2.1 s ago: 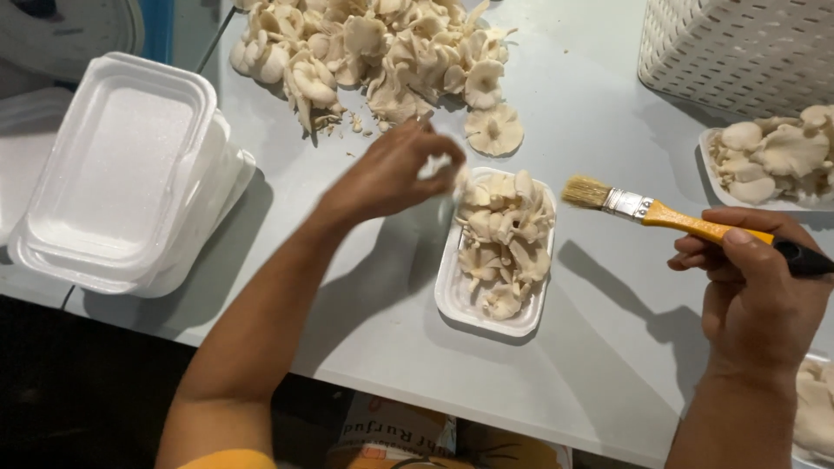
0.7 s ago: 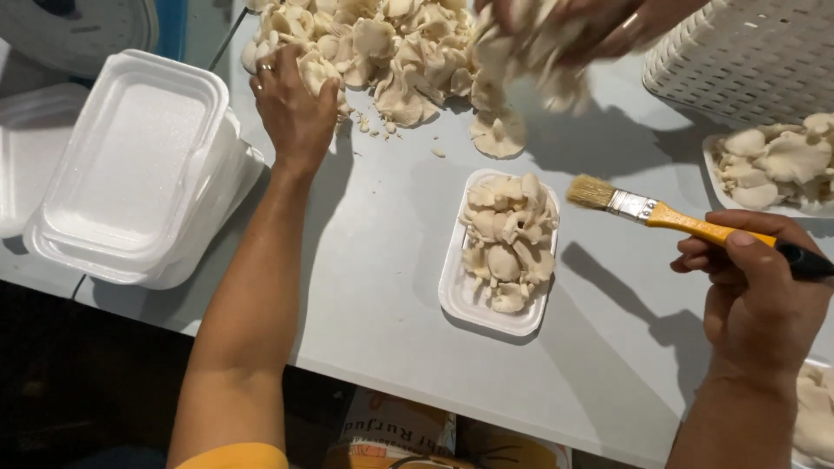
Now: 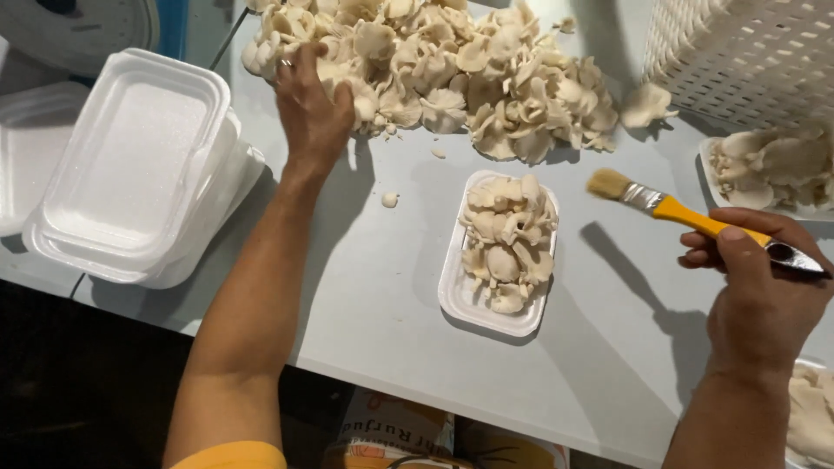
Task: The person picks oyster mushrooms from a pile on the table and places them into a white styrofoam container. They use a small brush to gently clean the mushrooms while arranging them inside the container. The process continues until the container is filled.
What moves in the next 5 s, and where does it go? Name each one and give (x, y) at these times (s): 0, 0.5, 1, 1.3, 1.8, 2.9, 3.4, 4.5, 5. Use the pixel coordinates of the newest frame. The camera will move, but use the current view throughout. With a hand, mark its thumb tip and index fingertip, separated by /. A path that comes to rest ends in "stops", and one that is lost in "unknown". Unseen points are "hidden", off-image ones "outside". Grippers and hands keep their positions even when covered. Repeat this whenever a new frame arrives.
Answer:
yellow-handled brush: (697, 220) (699, 197) (683, 190) (689, 177) (666, 131) (609, 165) (669, 194) (646, 219) (675, 190)
white foam tray of mushrooms: (499, 253) (499, 253) (498, 255) (509, 273) (510, 290) (530, 289) (528, 288) (532, 301) (544, 306)
ruffled oyster mushroom: (646, 106) (646, 106) (646, 106) (646, 106) (628, 97) (571, 110) hidden hidden hidden
left hand: (335, 85)/(325, 54) (402, 191)/(395, 193) (473, 185)/(481, 168) (480, 203)/(495, 186) (486, 216)/(499, 201) (493, 214)/(498, 188) (487, 202)/(492, 186) (493, 246)/(511, 214) (483, 226)/(495, 205)
right hand: (730, 230)/(717, 217) (701, 212)/(702, 193) (677, 206)/(687, 184) (682, 192)/(696, 174) (671, 144)/(680, 130) (605, 178)/(606, 152) (673, 206)/(675, 186) (637, 233)/(639, 209) (673, 198)/(678, 180)

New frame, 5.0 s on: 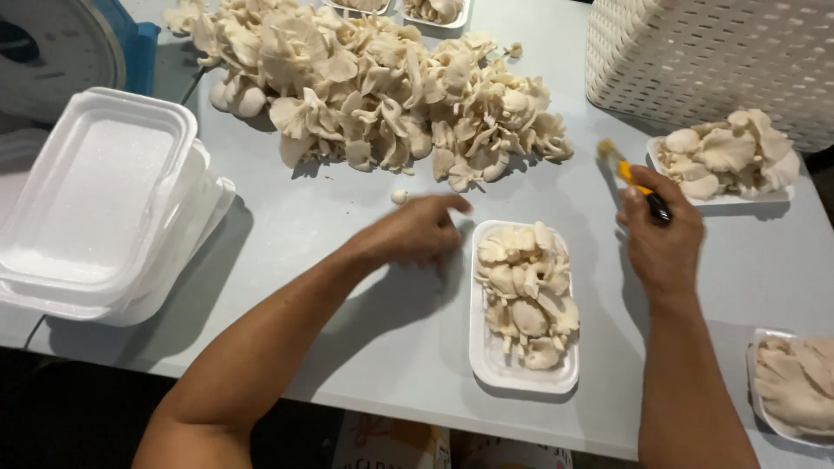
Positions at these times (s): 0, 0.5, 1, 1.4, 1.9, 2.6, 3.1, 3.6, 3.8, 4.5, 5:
yellow-handled brush: (632, 181) (624, 186) (614, 192) (605, 195) (596, 199) (624, 196) (659, 197) (714, 215) (684, 233) (586, 221) (587, 224)
white foam tray of mushrooms: (525, 306) (525, 306) (525, 306) (525, 306) (525, 306) (525, 306) (525, 306) (525, 306) (525, 306) (504, 339) (504, 341)
small yellowish oyster mushroom: hidden (439, 152) (442, 155) (430, 165) (439, 171) (512, 323) (513, 333) (472, 365) stops
oyster mushroom cluster: hidden hidden hidden hidden hidden hidden hidden (540, 182) (540, 182) (520, 183) (519, 182)
left hand: (457, 231)/(467, 212) (445, 156)/(443, 153) (430, 172)/(434, 159) (430, 164)/(431, 158) (434, 182)/(443, 152) (514, 318)/(514, 322) (510, 329)/(512, 330) (462, 215)/(458, 216) (472, 219)/(472, 208) (472, 257)/(489, 256) (445, 222)/(460, 220)
right hand: (631, 188)/(633, 171) (633, 191)/(628, 179) (644, 191)/(624, 186) (638, 192)/(620, 188) (630, 201)/(610, 194) (654, 197)/(636, 190) (686, 195)/(668, 190) (731, 204)/(719, 206) (702, 224)/(695, 218) (599, 213)/(586, 210) (602, 219)/(590, 213)

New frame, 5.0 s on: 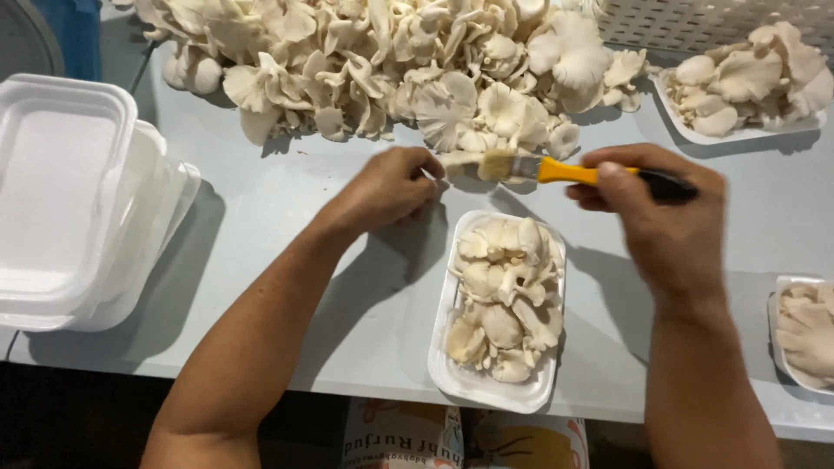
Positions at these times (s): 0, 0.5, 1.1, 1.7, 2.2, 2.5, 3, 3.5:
yellow-handled brush: (580, 175) (627, 150) (657, 140) (698, 131) (705, 131) stops
large fan-shaped oyster mushroom: (446, 108) (447, 105) (378, 97) (340, 171) (365, 275) (373, 287) (362, 283) (363, 289)
left hand: (426, 187)/(444, 183) (432, 119)/(423, 128) (363, 77)/(358, 83) (340, 145)/(348, 137) (381, 242)/(392, 245) (391, 258)/(401, 264) (383, 259)/(388, 254) (392, 274)/(414, 253)
right hand: (597, 166)/(583, 162) (652, 142)/(636, 142) (685, 129)/(670, 131) (736, 126)/(713, 118) unknown

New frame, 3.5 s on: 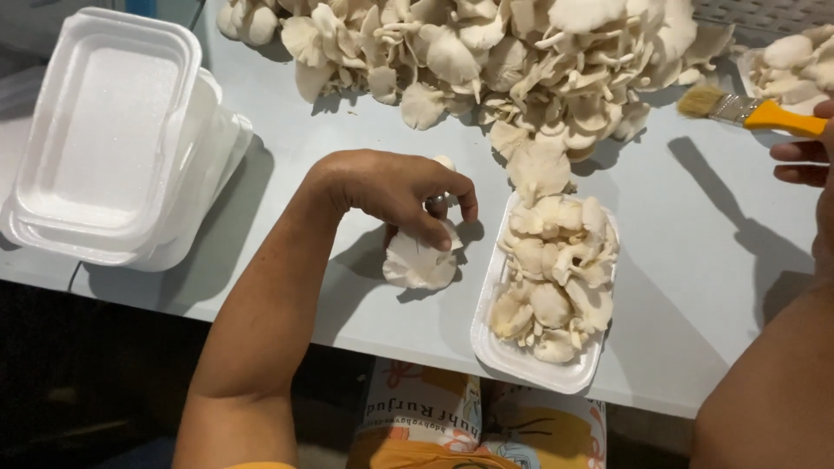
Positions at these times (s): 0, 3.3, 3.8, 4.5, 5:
large fan-shaped oyster mushroom: (421, 257) (433, 221) (433, 222) (492, 282) (617, 326)
left hand: (447, 245)/(467, 226) (435, 191)/(470, 179) (443, 199)/(472, 180) (512, 255)/(553, 242) (614, 301)/(659, 289)

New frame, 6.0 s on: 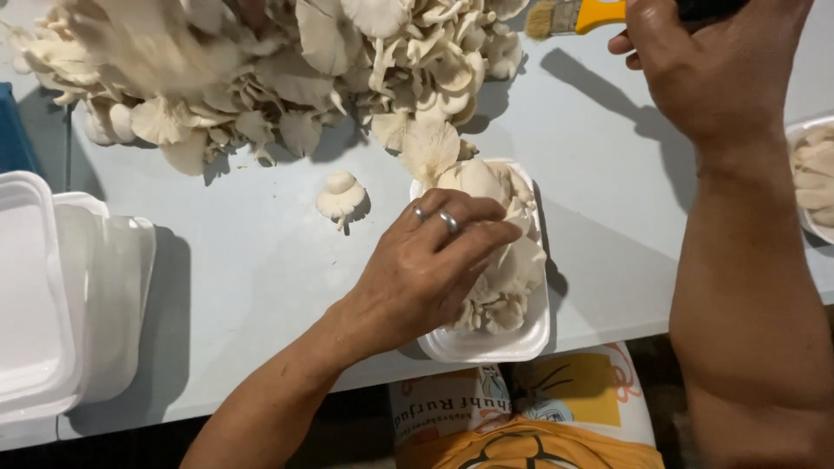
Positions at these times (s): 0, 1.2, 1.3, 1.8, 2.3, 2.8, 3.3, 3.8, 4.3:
yellow-handled brush: (623, 10) (640, 2) (635, 8) (606, 37) (559, 82) (551, 83) (565, 74) (536, 93) (459, 83)
large fan-shaped oyster mushroom: (502, 267) (473, 264) stops
oval oyster mushroom with stem: (430, 149) (430, 149) (430, 149) (430, 149) (392, 116) (390, 121) (421, 152) (428, 159) hidden
left hand: (493, 239)/(509, 227) (433, 272)/(431, 250) (442, 273)/(442, 257) (394, 177)/(393, 162) (372, 157)/(378, 144) (382, 165)/(384, 144) (348, 157)/(359, 132) (187, 115)/(190, 107) (180, 107)/(186, 102)
right hand: outside outside outside (633, 8)/(610, 20) (565, 61)/(557, 70) (562, 63)/(548, 72) (580, 47)/(570, 57) (549, 64)/(539, 73) (488, 80)/(475, 64)

